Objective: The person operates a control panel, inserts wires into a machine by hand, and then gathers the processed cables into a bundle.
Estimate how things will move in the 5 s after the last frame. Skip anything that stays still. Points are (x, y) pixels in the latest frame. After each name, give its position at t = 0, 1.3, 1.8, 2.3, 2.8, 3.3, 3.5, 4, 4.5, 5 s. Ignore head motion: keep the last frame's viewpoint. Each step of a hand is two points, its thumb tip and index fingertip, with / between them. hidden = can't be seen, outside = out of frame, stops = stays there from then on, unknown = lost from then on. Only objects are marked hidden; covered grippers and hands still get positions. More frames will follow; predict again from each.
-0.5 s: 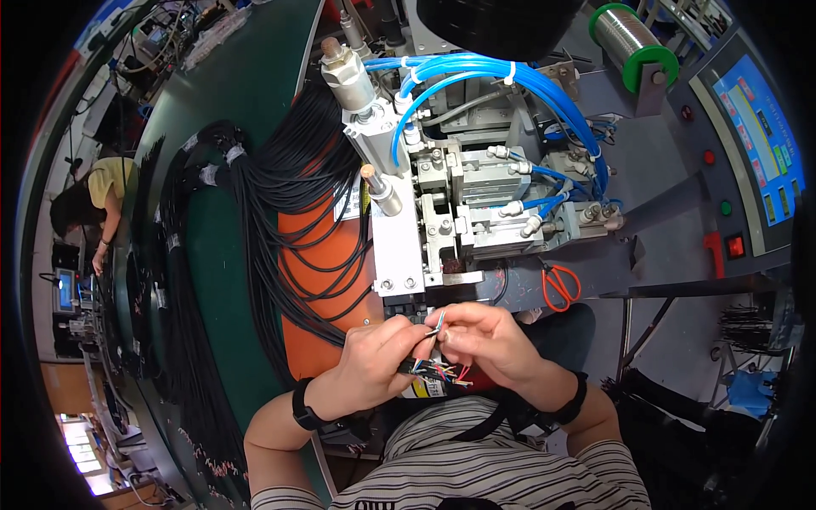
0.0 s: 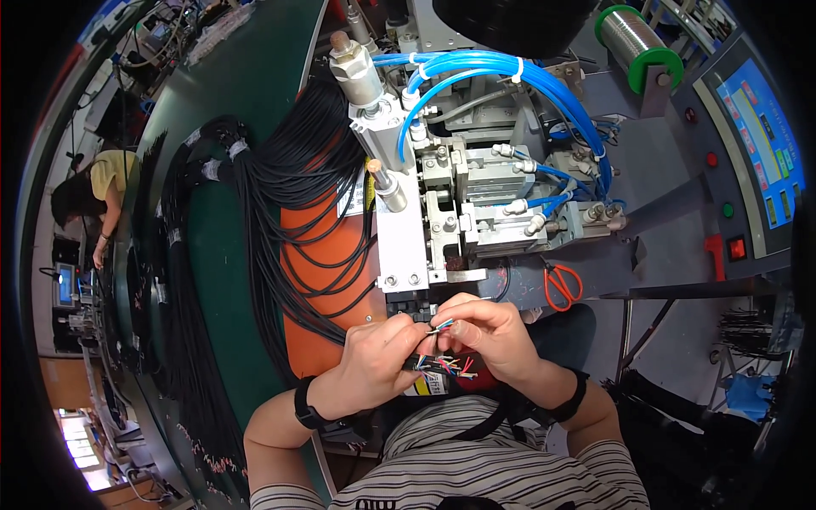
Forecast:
bunch of black cables with colored wire ends: (418, 363) (425, 348) (431, 351) (399, 344) (393, 339) (392, 348) (385, 339) (426, 358) (410, 361) (410, 361)
left hand: (423, 345)/(428, 331) (408, 345)/(425, 310) (414, 346)/(434, 310) (382, 341)/(399, 313) (401, 341)/(395, 334) (414, 342)/(402, 333) (415, 340)/(412, 316) (408, 349)/(435, 328) (428, 339)/(422, 330) (428, 335)/(424, 328)
right hand: (450, 329)/(433, 315) (444, 319)/(449, 312) (448, 318)/(450, 308) (447, 312)/(447, 301) (428, 337)/(418, 315) (436, 328)/(427, 300) (433, 323)/(424, 300) (441, 326)/(430, 311) (445, 332)/(434, 307) (447, 325)/(441, 313)

